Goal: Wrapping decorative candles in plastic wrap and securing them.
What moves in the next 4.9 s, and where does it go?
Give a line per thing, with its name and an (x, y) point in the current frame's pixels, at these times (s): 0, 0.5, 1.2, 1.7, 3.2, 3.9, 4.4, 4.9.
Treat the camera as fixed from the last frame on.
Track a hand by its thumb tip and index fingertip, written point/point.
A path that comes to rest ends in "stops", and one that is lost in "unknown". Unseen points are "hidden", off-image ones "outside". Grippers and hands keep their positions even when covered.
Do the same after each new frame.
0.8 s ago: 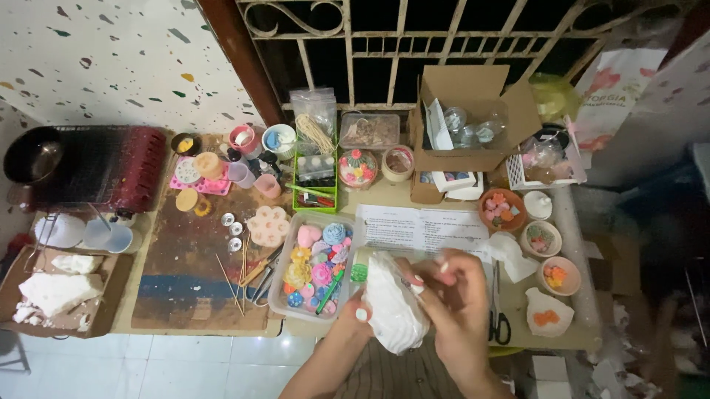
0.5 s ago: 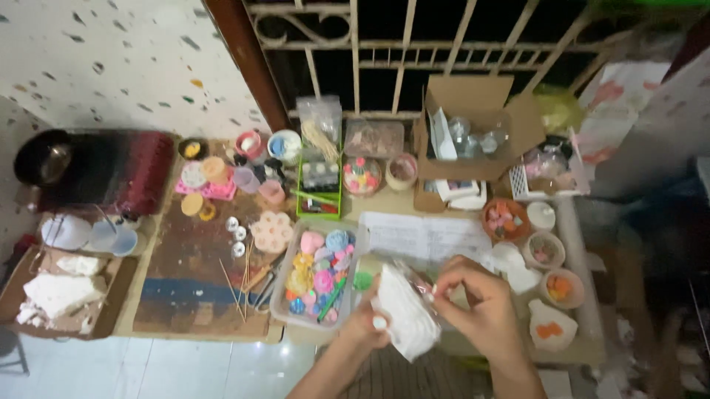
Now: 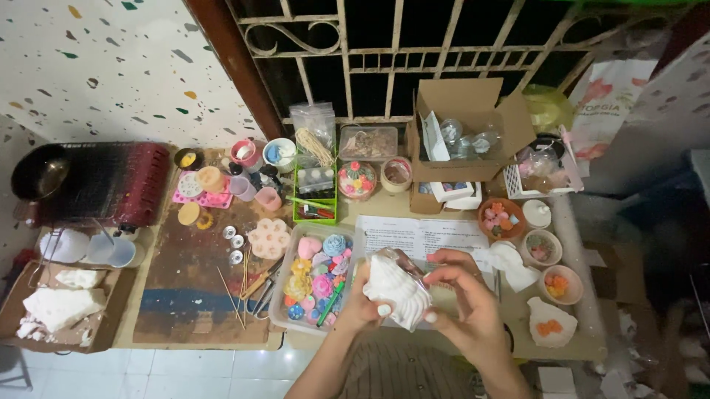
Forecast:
white seashell candle with blue wax in clear wrap: (396, 290) (397, 298) (404, 293) (410, 296) (425, 320) (432, 301) (430, 286) (416, 263)
left hand: (389, 308)/(404, 264) (387, 325)/(404, 276) (404, 316)/(414, 277) (413, 317)/(424, 277) (429, 347)/(439, 304) (432, 300)/(463, 325) (423, 292)/(428, 267) (411, 254)/(411, 224)
right hand: (424, 312)/(427, 283) (435, 276)/(440, 274) (427, 271)/(429, 268) (425, 274)/(415, 260) (433, 281)/(415, 272) (421, 312)/(461, 259) (430, 313)/(479, 266) (422, 298)/(467, 264)

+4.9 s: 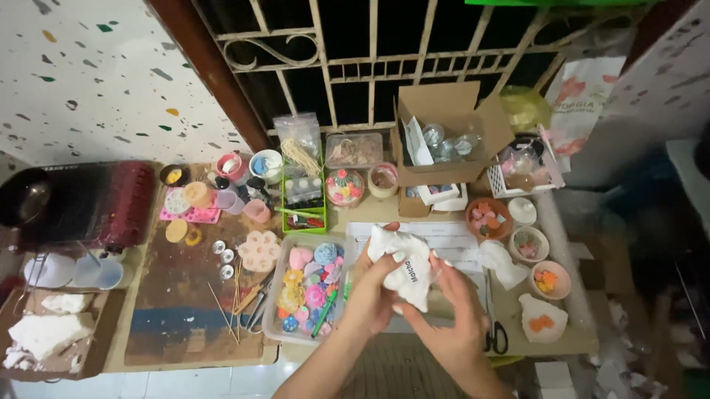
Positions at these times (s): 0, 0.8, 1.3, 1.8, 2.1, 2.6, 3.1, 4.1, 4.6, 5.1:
white seashell candle with blue wax in clear wrap: (403, 266) (400, 274) (400, 280) (401, 284) (399, 278) (395, 270) (393, 266) (409, 259) (402, 259) (440, 283)
left hand: (397, 257)/(397, 227) (393, 261)/(403, 236) (410, 272)/(411, 245) (396, 292)/(407, 247) (397, 288)/(399, 240) (405, 286)/(391, 237) (406, 278)/(382, 233) (376, 242)/(406, 249) (374, 233)/(409, 234) (423, 246)/(443, 262)
right hand: (410, 300)/(451, 264) (436, 295)/(427, 284) (419, 281)/(420, 274) (416, 271)/(411, 259) (420, 292)/(429, 272) (422, 279)/(430, 274) (429, 274)/(434, 274) (422, 286)/(425, 250) (438, 269)/(424, 256) (460, 308)/(470, 275)

